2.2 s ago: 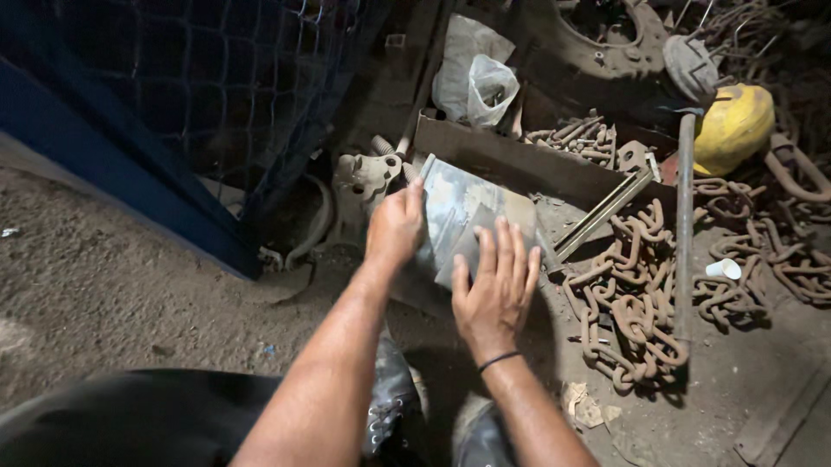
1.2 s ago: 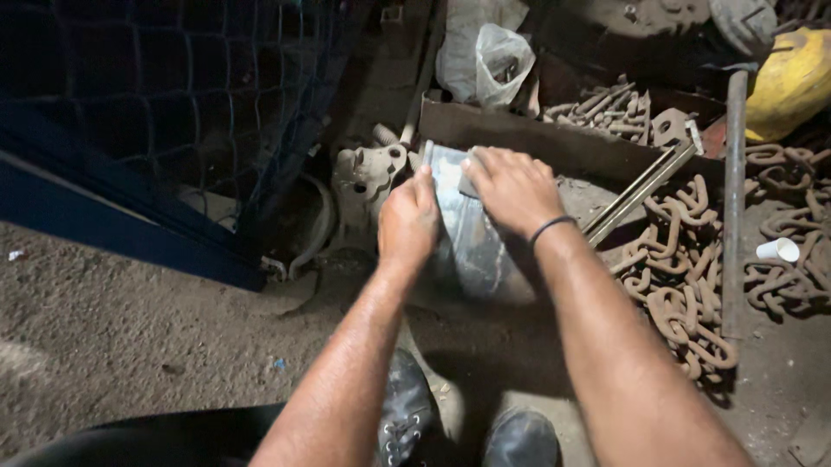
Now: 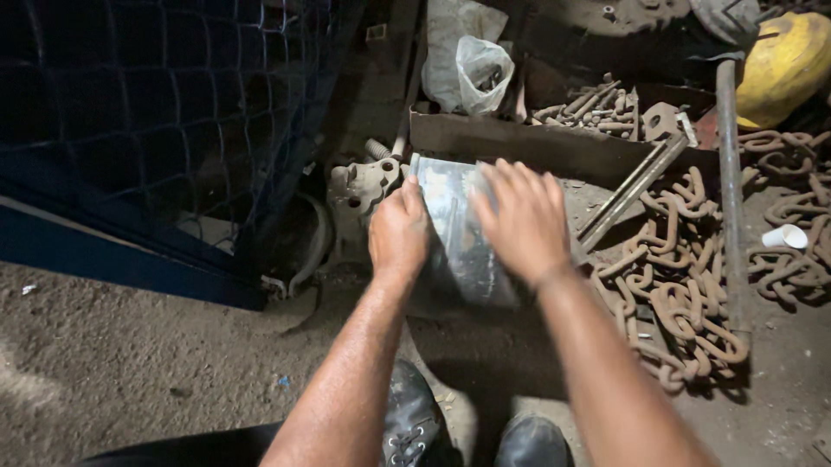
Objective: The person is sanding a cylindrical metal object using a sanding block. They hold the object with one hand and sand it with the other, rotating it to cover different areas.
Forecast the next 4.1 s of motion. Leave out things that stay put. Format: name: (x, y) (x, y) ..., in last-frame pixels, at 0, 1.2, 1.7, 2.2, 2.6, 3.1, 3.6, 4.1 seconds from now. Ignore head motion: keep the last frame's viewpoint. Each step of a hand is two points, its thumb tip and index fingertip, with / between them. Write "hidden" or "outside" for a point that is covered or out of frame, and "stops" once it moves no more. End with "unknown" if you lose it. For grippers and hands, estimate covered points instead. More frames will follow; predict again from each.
gray sanding pad: (501, 202) (485, 224) (494, 199) (495, 189) (509, 207) (513, 236) (505, 248) (515, 212)
right hand: (473, 197)/(487, 166) (451, 234)/(465, 197) (463, 196)/(472, 174) (473, 175)/(480, 168) (488, 193)/(497, 176) (490, 217)/(503, 194) (488, 220)/(499, 195) (490, 199)/(498, 179)

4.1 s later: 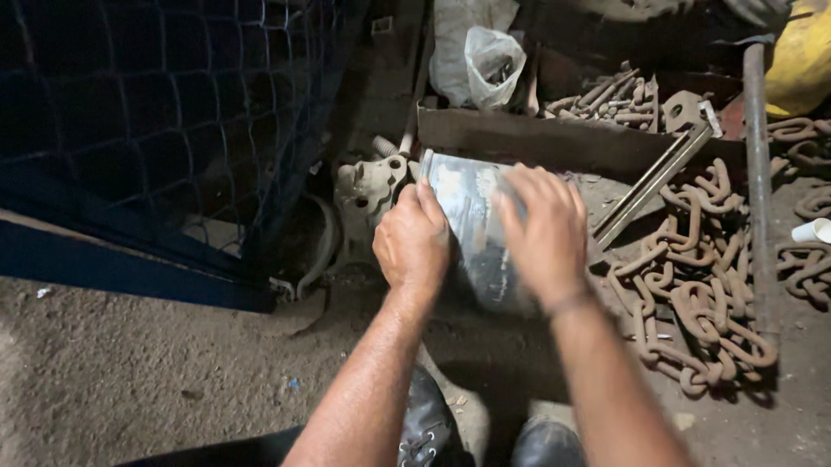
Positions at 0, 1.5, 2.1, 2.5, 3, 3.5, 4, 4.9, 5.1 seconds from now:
gray metal cylinder: (488, 235) (495, 239) (494, 241) (488, 233) (490, 231) (492, 235) (486, 243) (482, 267) (486, 256)
gray sanding pad: (522, 208) (514, 177) (508, 182) (516, 229) (509, 240) (516, 223) (513, 208) (491, 265) (492, 283)
left hand: (424, 180)/(424, 205) (432, 182)/(431, 205) (428, 185)/(427, 206) (427, 184)/(427, 207) (429, 183)/(429, 207) (430, 184)/(431, 206) (429, 189)/(428, 210) (425, 202)/(428, 229) (430, 193)/(436, 216)
right hand: (495, 196)/(503, 174) (495, 163)/(498, 159) (490, 166)/(495, 159) (485, 216)/(491, 194) (489, 230)/(495, 206) (490, 208)/(495, 191) (491, 190)/(494, 181) (470, 214)/(486, 215) (475, 224)/(487, 222)

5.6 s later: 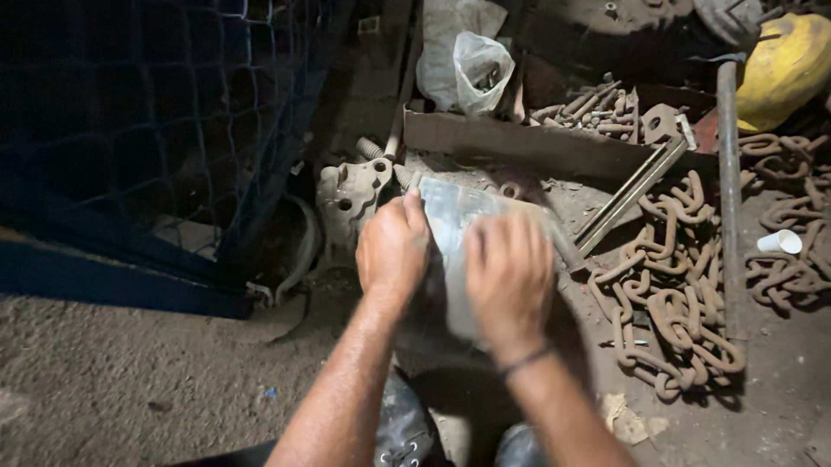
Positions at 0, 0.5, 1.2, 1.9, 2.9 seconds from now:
gray sanding pad: (479, 289) (475, 264) (480, 289) (501, 244) (498, 279)
left hand: (413, 192)/(415, 217) (411, 190)/(411, 213) (411, 185)/(412, 210) (414, 191)/(414, 215) (416, 171)/(411, 199)
right hand: (470, 227)/(484, 225) (460, 211)/(477, 205) (466, 240)/(481, 221) (471, 226)/(498, 205) (478, 256)/(499, 218)

